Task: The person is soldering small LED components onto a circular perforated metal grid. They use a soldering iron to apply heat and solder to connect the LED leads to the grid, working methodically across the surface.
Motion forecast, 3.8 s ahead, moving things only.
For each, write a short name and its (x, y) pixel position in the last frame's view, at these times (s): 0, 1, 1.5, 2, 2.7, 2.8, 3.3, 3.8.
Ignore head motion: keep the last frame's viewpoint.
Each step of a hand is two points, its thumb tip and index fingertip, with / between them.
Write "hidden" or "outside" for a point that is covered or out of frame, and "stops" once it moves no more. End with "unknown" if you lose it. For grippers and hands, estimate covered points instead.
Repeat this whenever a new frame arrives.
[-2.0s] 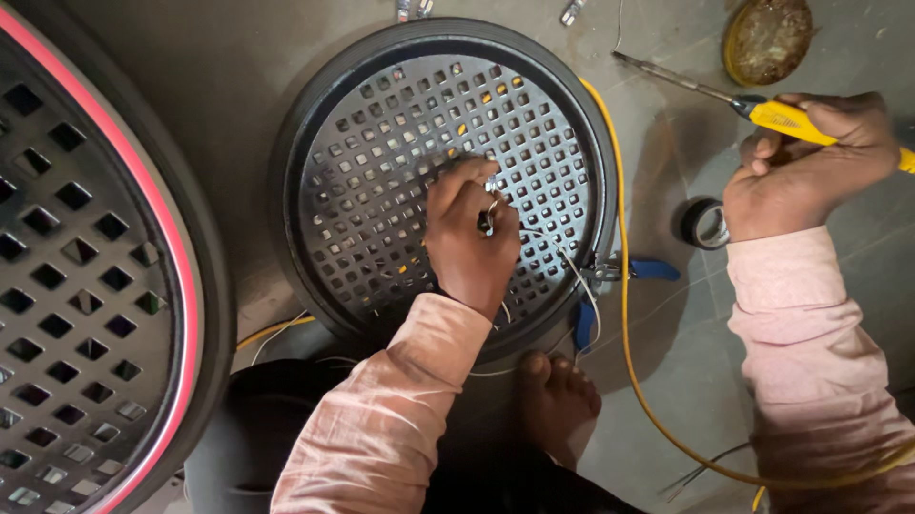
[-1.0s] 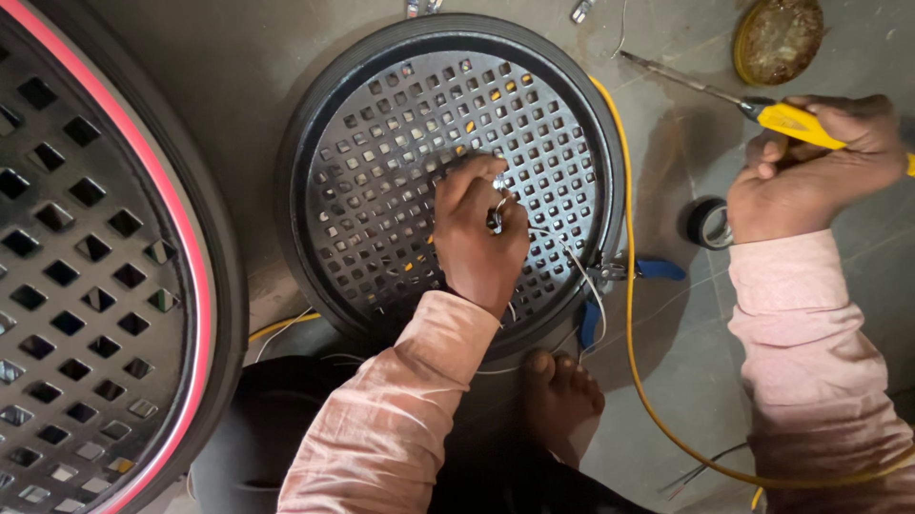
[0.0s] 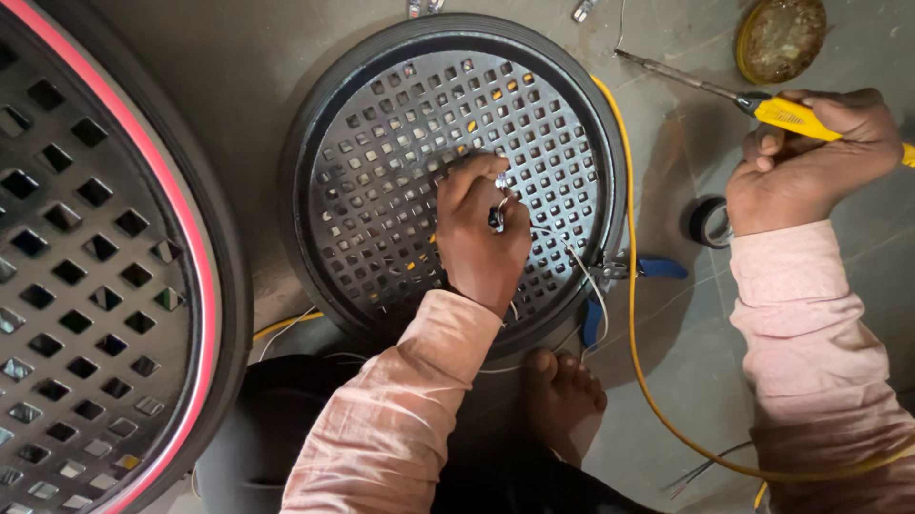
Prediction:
yellow soldering iron: (782, 113) (800, 122) (782, 166) (681, 197) (672, 197) (671, 202) (669, 212) (668, 215)
right hand: (833, 107)/(829, 113) (849, 115)/(827, 131) (835, 156)/(821, 175) (728, 188)/(724, 193) (715, 189)/(711, 192) (713, 197)/(707, 199) (704, 227)/(699, 216) (706, 232)/(698, 220)

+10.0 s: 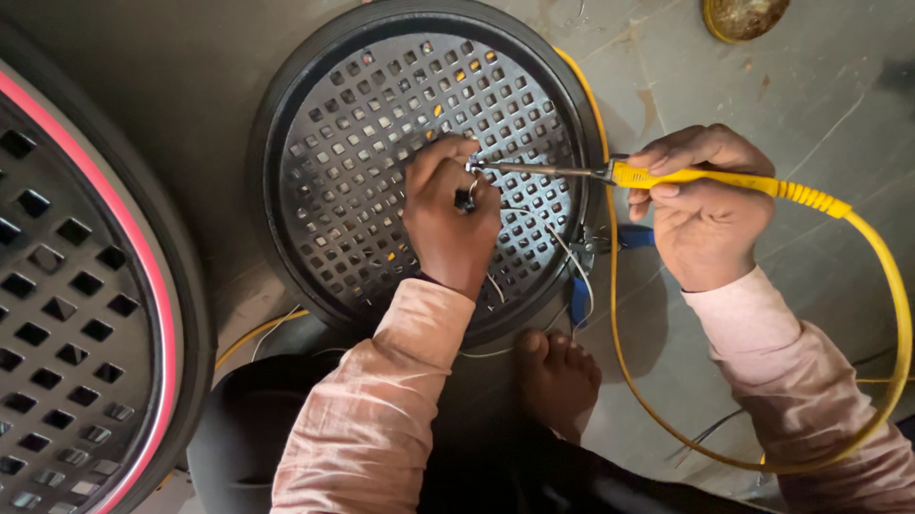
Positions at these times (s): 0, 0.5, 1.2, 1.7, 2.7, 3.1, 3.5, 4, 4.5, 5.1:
yellow soldering iron: (638, 176) (634, 184) (644, 180) (637, 181) (643, 172) (634, 181) (662, 168) (794, 144) (749, 110) (698, 82)
small LED bulb with white wires: (473, 171) (474, 171) (473, 171) (475, 172) (475, 172) (475, 174) (474, 173) (473, 178) (474, 181) (478, 191)
right hand: (670, 189)/(669, 179) (668, 198)/(664, 189) (680, 194)/(675, 186) (674, 199)/(669, 189) (682, 179)/(677, 169) (666, 195)/(664, 186) (711, 182)/(703, 168) (860, 127)/(842, 152) (791, 123)/(796, 119) (676, 114)/(699, 97)

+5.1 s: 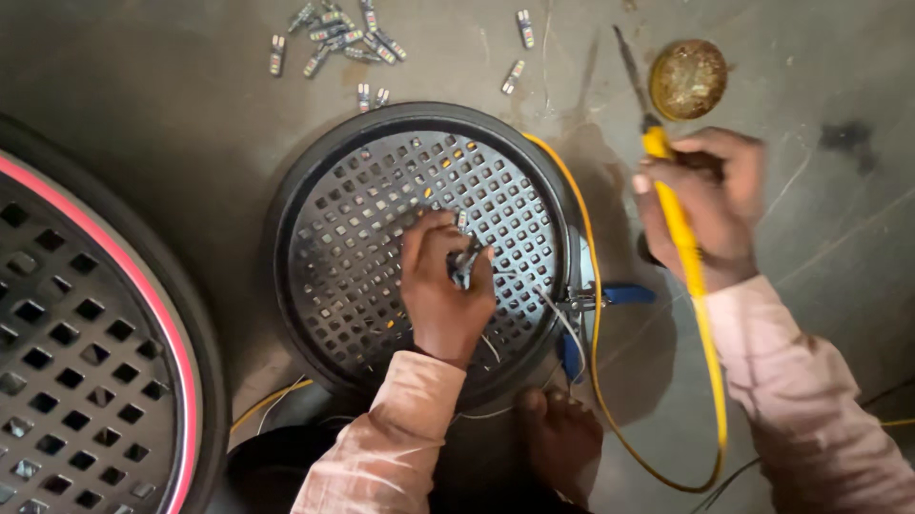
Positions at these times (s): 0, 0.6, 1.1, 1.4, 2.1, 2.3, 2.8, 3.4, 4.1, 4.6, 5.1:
yellow soldering iron: (659, 148) (642, 139) (656, 141) (652, 133) (663, 125) (612, 144) (761, 136) (685, 134) (685, 135) (693, 132) (699, 136)
small LED bulb with white wires: (469, 254) (483, 237) (483, 237) (483, 237) (483, 237) (483, 237) (483, 237) (472, 220) (476, 223) stops
left hand: (485, 248)/(464, 243) (465, 365)/(435, 344) (453, 400)/(426, 379) (450, 404)/(423, 386) (454, 371)/(430, 353) (474, 343)/(448, 329) (501, 266)/(465, 257) (479, 255)/(468, 259) (479, 256)/(467, 261) (480, 256)/(469, 258) (478, 250)/(463, 213)
right hand: (643, 176)/(662, 161) (638, 185)/(635, 144) (652, 204)/(637, 163) (651, 191)/(640, 165) (663, 182)/(658, 152) (616, 190)/(612, 166) (826, 124)/(804, 130) (730, 124)/(727, 127) (723, 127)/(725, 127) (742, 120)/(740, 121) (756, 114)/(739, 120)

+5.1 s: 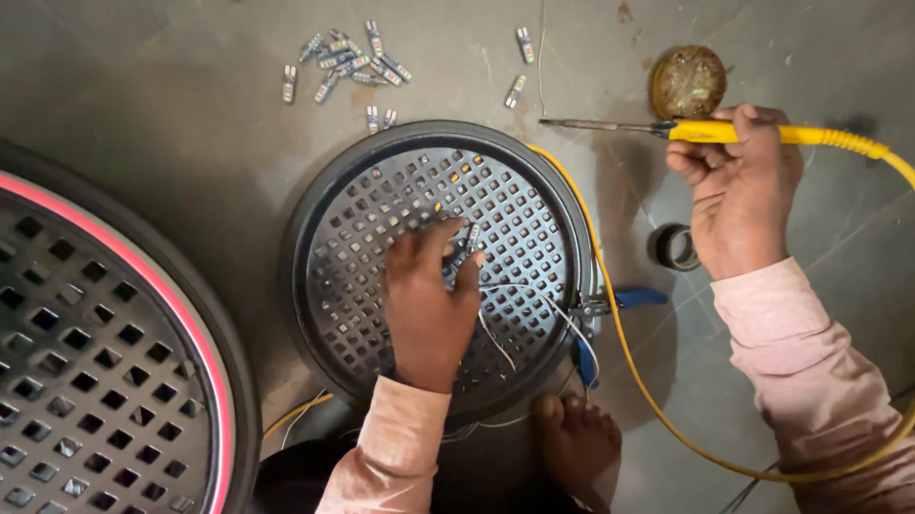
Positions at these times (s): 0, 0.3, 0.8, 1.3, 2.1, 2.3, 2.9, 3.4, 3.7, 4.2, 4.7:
yellow soldering iron: (696, 131) (691, 131) (695, 134) (686, 203) (620, 246) (616, 246) (600, 274) (606, 266) (594, 290) (592, 295) (580, 314)
left hand: (476, 256)/(460, 221) (493, 273)/(469, 230) (477, 265)/(480, 217) stops
right hand: (753, 107)/(735, 113) (744, 110)/(717, 121) (751, 111)/(719, 124) (751, 187)/(725, 192) (665, 241)/(657, 237) (660, 243)/(654, 237) (637, 289)/(628, 276) (648, 276)/(637, 266) (622, 308)/(616, 287) (617, 318)/(613, 297) (605, 328)/(599, 315)

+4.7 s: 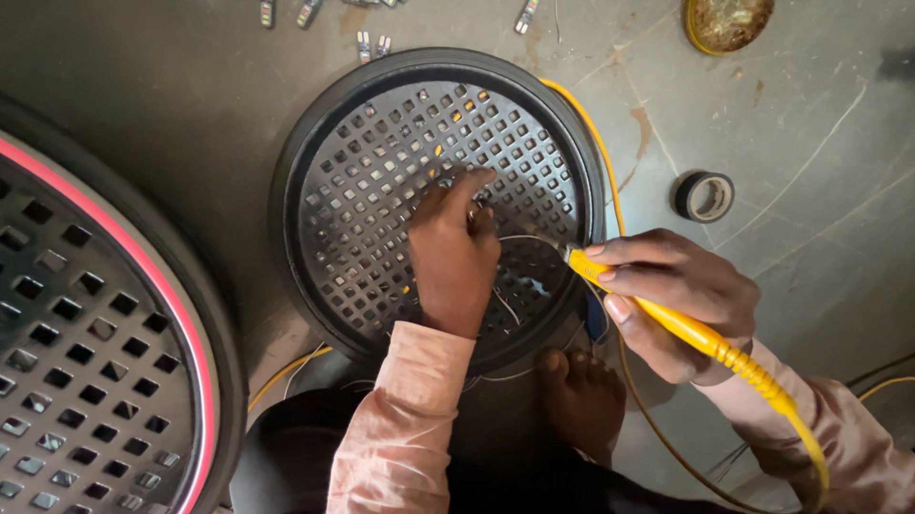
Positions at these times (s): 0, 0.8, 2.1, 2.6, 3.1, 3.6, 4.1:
yellow soldering iron: (592, 268) (599, 263) (601, 259) (599, 263) (601, 258) (627, 255) (638, 250)
right hand: (617, 284)/(613, 269) (622, 285)/(620, 266) (629, 279)/(625, 260) (627, 285)/(621, 265) (630, 279)/(624, 260) (655, 274)/(653, 255) (675, 266)/(668, 245)

